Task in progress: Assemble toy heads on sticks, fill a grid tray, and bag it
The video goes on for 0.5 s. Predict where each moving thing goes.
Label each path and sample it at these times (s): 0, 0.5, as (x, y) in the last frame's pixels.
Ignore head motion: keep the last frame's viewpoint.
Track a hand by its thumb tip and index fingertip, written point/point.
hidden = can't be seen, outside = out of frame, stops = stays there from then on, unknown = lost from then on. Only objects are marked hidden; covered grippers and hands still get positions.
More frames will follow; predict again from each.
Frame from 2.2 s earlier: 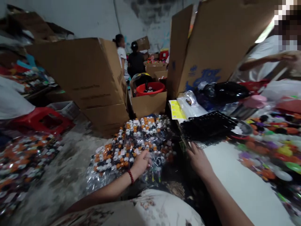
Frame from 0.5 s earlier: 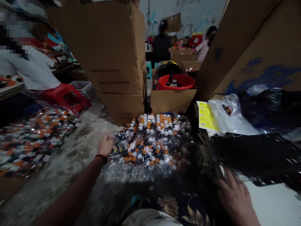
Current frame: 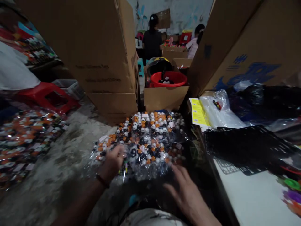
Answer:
clear plastic bag of toy sticks: (129, 160) (152, 180)
left hand: (122, 152)/(123, 152) (153, 173)/(157, 171)
right hand: (169, 181)/(171, 164) (157, 171)/(152, 165)

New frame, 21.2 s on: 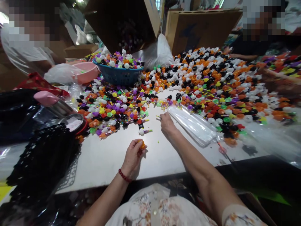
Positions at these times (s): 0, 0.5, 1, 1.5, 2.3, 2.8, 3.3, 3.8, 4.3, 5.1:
orange pumpkin toy head: (142, 146) (141, 148) (145, 150) (148, 155) (150, 153) (150, 155) (157, 151) (163, 147) (162, 143) (146, 156)
toy stick with green collar: (160, 117) (157, 127) (154, 143) (157, 151) (157, 152) (156, 156) (166, 139) (171, 132) (176, 125) (158, 152)
left hand: (142, 142)/(141, 142) (143, 143)/(143, 141) (143, 148)/(145, 146) (147, 148)/(149, 153) (150, 145)/(148, 154) (149, 146)/(148, 155) unknown
right hand: (161, 119)/(158, 118) (160, 127)/(159, 127) (154, 144)/(153, 141) (157, 151)/(158, 150) (156, 154)/(157, 150) (156, 156)/(154, 158) (167, 142)/(163, 140) (173, 130)/(171, 126) (175, 127)/(173, 125) (160, 155)/(157, 146)

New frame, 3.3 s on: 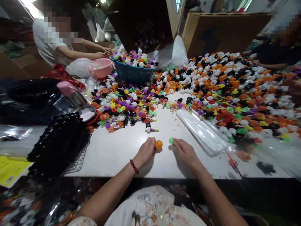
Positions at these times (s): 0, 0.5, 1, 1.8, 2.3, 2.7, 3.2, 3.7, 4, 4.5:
orange pumpkin toy head: (162, 152) (169, 149) (168, 145) (151, 155) (153, 158) (154, 159) (156, 161) (158, 165) (158, 168) (154, 164)
toy stick with green collar: (172, 141) (179, 135) (184, 129) (164, 153) (166, 157) (169, 161) (169, 158) (165, 165) (165, 167) (160, 162)
right hand: (173, 144)/(169, 141) (181, 134)/(178, 129) (183, 130)/(181, 128) (165, 156)/(163, 147) (167, 160)/(162, 151) (166, 165)/(165, 157) (167, 161)/(163, 156) (164, 166)/(162, 166) (163, 169)/(164, 167) (159, 163)/(160, 163)

